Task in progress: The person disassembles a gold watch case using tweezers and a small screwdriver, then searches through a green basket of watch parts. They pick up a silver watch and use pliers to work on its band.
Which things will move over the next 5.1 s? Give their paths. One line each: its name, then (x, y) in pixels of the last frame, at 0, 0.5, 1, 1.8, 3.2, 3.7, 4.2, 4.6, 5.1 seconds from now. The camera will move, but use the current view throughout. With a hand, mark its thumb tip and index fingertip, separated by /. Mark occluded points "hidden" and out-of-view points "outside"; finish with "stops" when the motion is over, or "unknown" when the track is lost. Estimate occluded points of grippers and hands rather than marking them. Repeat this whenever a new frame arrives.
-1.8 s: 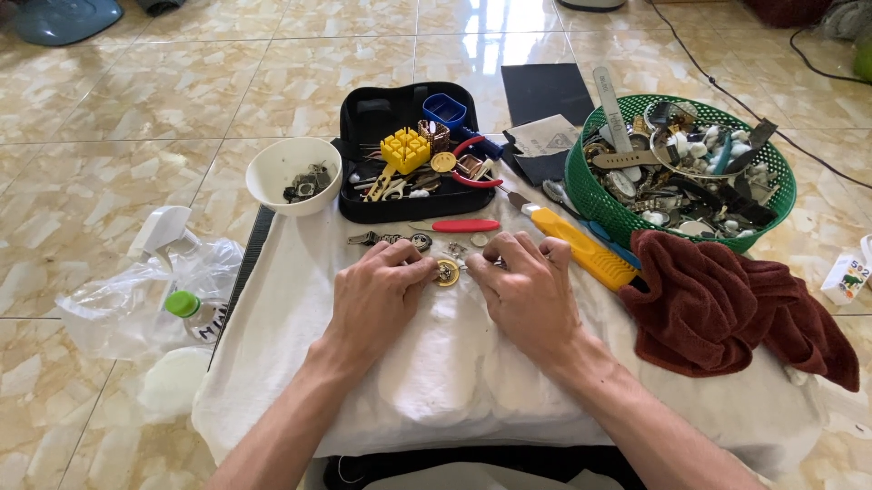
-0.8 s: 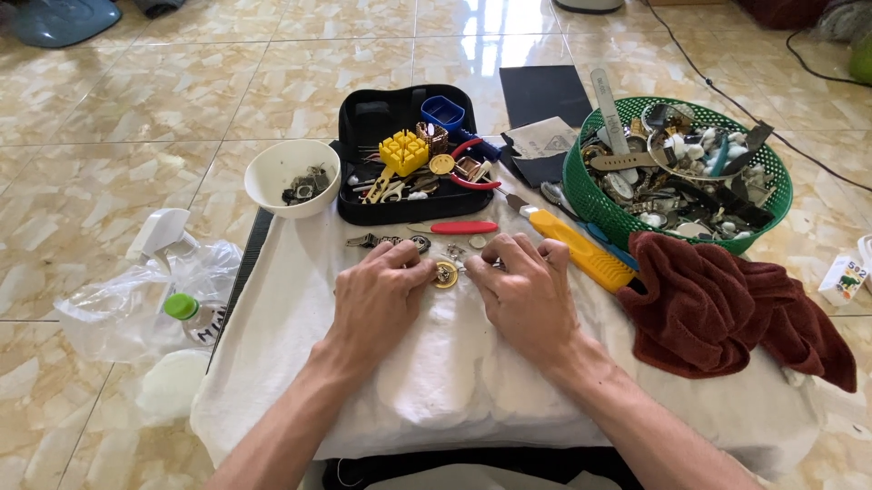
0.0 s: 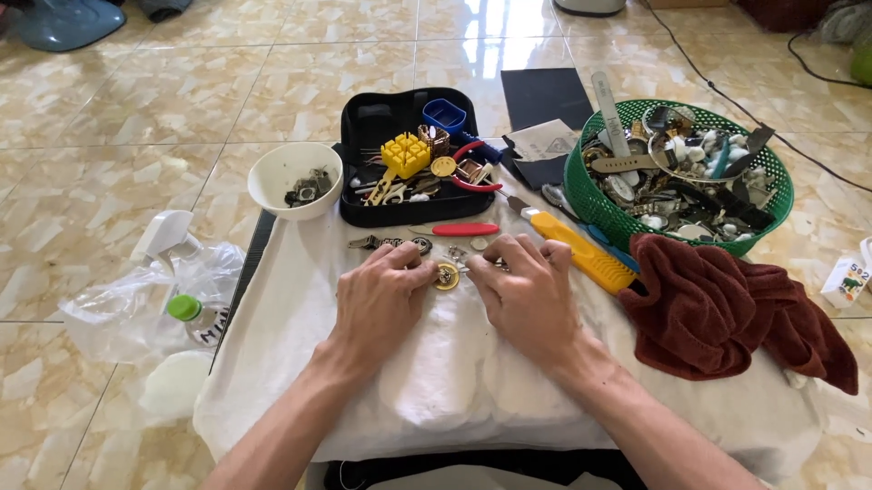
left hand: (432, 268)/(435, 278) (431, 268)/(435, 277) (432, 270)/(435, 278) (434, 269)/(435, 279) (438, 272)/(439, 263) (431, 272)/(438, 262) (433, 266)/(418, 253) (428, 267)/(427, 259) (434, 271)/(435, 265)

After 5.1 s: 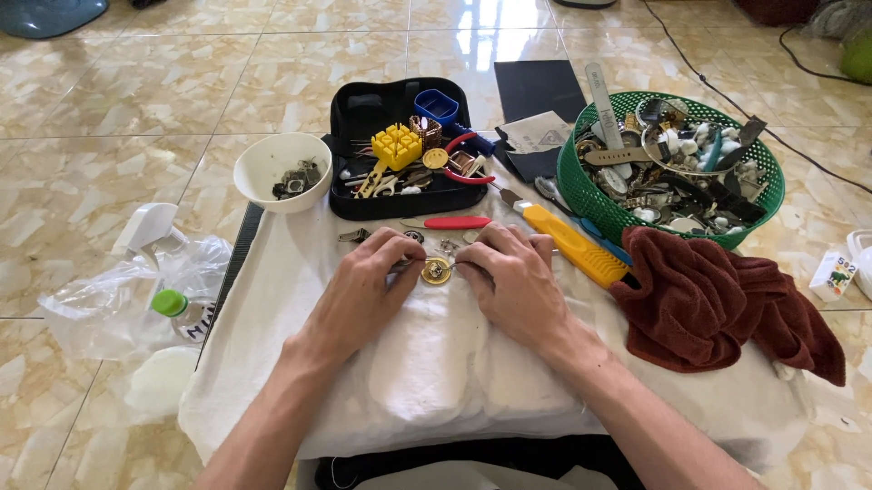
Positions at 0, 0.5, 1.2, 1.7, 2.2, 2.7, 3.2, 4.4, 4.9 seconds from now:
left hand: (424, 264)/(425, 258) (423, 276)/(427, 266) (419, 274)/(429, 273) (421, 273)/(437, 274) (415, 267)/(429, 271) stops

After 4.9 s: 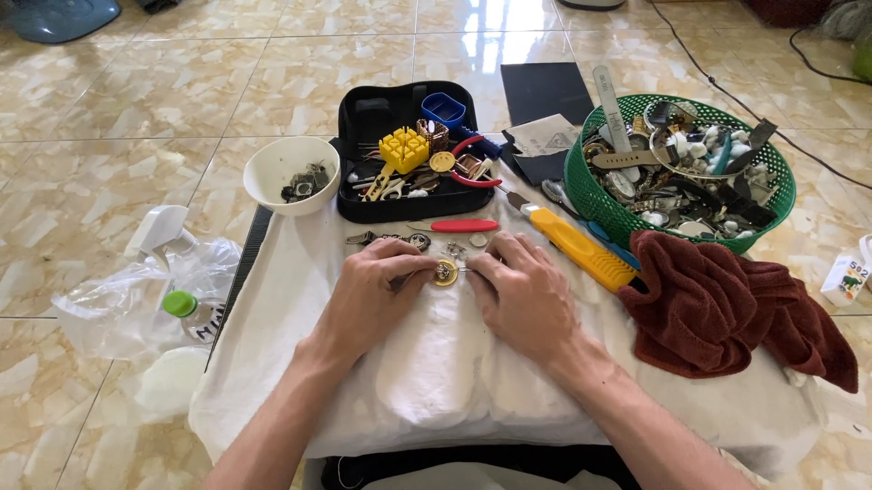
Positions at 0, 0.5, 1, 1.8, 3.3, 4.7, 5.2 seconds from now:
gold watch case: (444, 272) (446, 270) (446, 270) (443, 270) (437, 266) (441, 245) (440, 244)
small silver screwdriver: (466, 269) (491, 261) (486, 266) hidden hidden (497, 260) (497, 260)
yellow utility knife: (578, 245) (578, 245) (578, 245) (578, 245) (578, 245) (578, 245) (579, 218)
left hand: (429, 275)/(438, 270) (420, 257)/(423, 243) (422, 262)/(425, 248) (447, 288)/(436, 258) (360, 246)/(366, 228) (444, 248)/(452, 237) (444, 247)/(451, 234)
right hand: (469, 271)/(466, 266) (480, 260)/(487, 243) (484, 263)/(486, 255) (485, 251)/(490, 235) (442, 274)/(445, 260) (513, 259)/(506, 241) (577, 237)/(572, 223)

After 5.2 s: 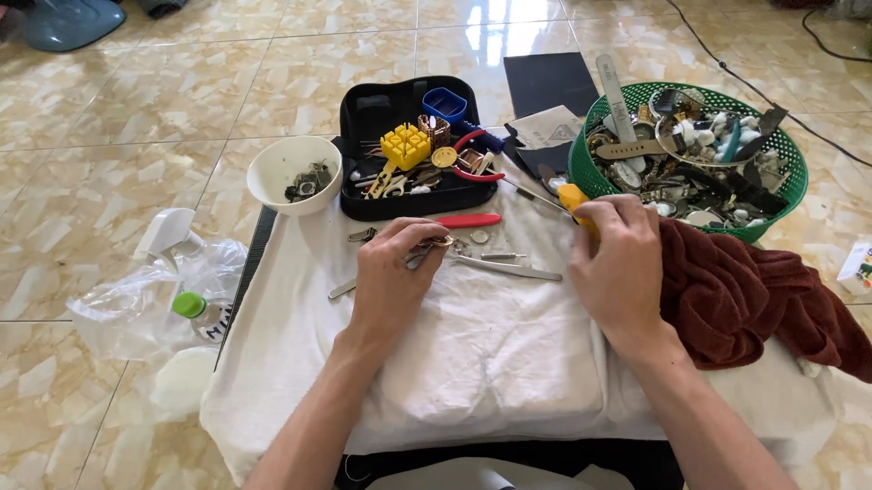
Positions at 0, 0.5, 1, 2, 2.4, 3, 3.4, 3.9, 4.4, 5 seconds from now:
gold watch case: (440, 241) (409, 229) (367, 226) (384, 229) (393, 233) (360, 232) (345, 217) (397, 227) stops
straight metal tweezers: (510, 268) (510, 268) (510, 268) (510, 268) (510, 268) (510, 268) (510, 268) (496, 263) (520, 252) (526, 253)
yellow utility knife: (579, 211) (575, 233) stops
dark metal-band watch: (364, 235) (364, 235) (364, 235) (400, 251) (403, 253) (386, 244) stops
left hand: (444, 244)/(450, 230) (416, 237)/(416, 219) (378, 239)/(381, 222) (393, 238)/(398, 226) (402, 241)/(409, 231) (362, 241)/(367, 226) (346, 237)/(350, 214) (407, 235)/(396, 208) (410, 232)/(383, 203) (410, 231)/(395, 204)
right hand: (579, 231)/(574, 216) (520, 243)/(511, 233) (469, 272)/(464, 245) (418, 292)/(413, 262) (420, 295)/(412, 263) (420, 291)/(407, 272) (431, 276)/(428, 267) (484, 262)/(479, 240) (505, 244)/(505, 236) (480, 246)/(480, 232)

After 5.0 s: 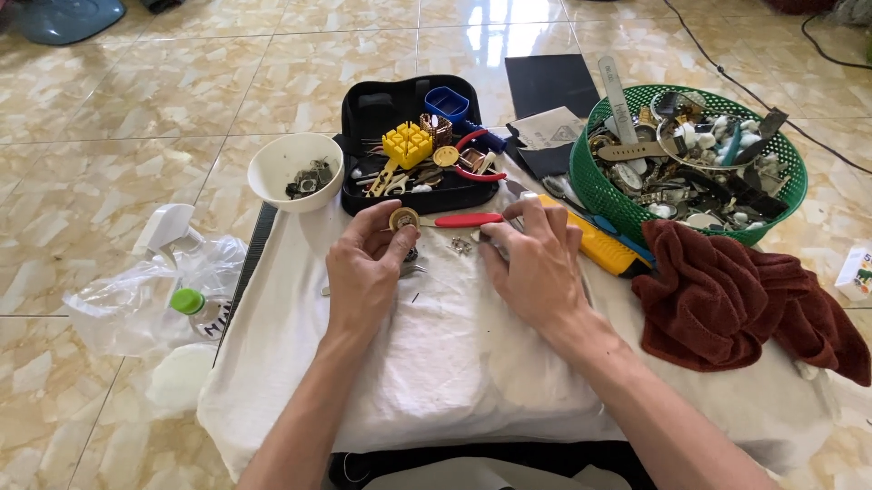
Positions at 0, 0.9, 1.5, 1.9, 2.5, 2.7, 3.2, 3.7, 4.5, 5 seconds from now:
gold watch case: (403, 220) (368, 218) (347, 220) (342, 223) (337, 226) (355, 221) (470, 236) (543, 216) (529, 203) (586, 194)
round silver case back: (481, 235) (430, 258) (392, 275) stops
left hand: (414, 230)/(399, 203) (368, 245)/(358, 199) (352, 245)/(339, 201) (352, 238)/(338, 202) (342, 230)/(333, 211) (363, 229)/(349, 200) (472, 251)/(475, 204) (473, 262)/(484, 224) (499, 264)/(515, 219) (576, 209)/(593, 182)
right hand: (484, 246)/(483, 231) (438, 256)/(432, 255) (422, 261)/(412, 256) (441, 303)/(433, 295) (419, 304)/(412, 294) (437, 294)/(425, 280) (486, 257)/(476, 241) (560, 235)/(544, 217) (520, 252)/(522, 206) (594, 215)/(589, 195)

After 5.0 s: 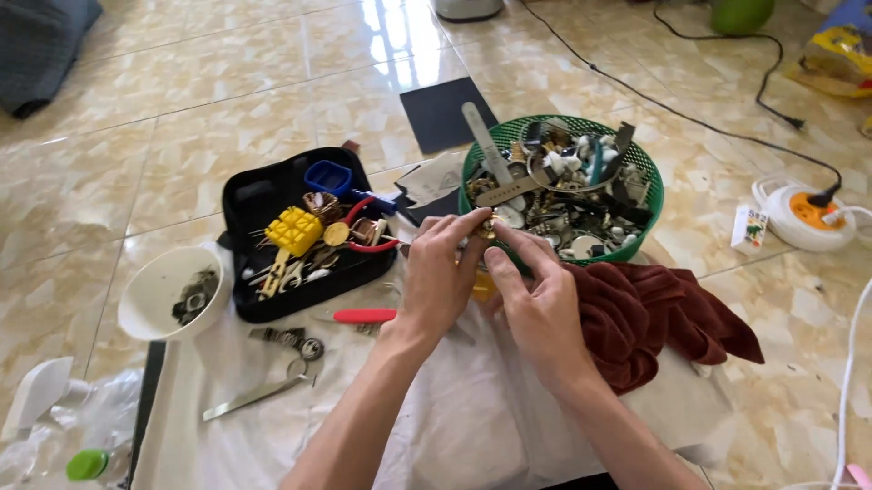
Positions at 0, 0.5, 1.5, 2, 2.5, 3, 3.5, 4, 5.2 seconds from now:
left hand: (485, 239)/(495, 211) (547, 236)/(553, 229) (542, 239)/(538, 204) (542, 237)/(542, 204) (542, 238)/(551, 208) (541, 238)/(548, 209) (566, 232)/(545, 194) (568, 218)/(561, 190) (547, 219)/(539, 207)
right hand: (494, 252)/(491, 227) (611, 192)/(597, 183) (567, 217)/(569, 204) (585, 230)/(581, 227) (570, 225)/(570, 228) (586, 217)/(581, 220) (590, 197)/(594, 200) (604, 217)/(570, 203) (601, 180)/(588, 184)

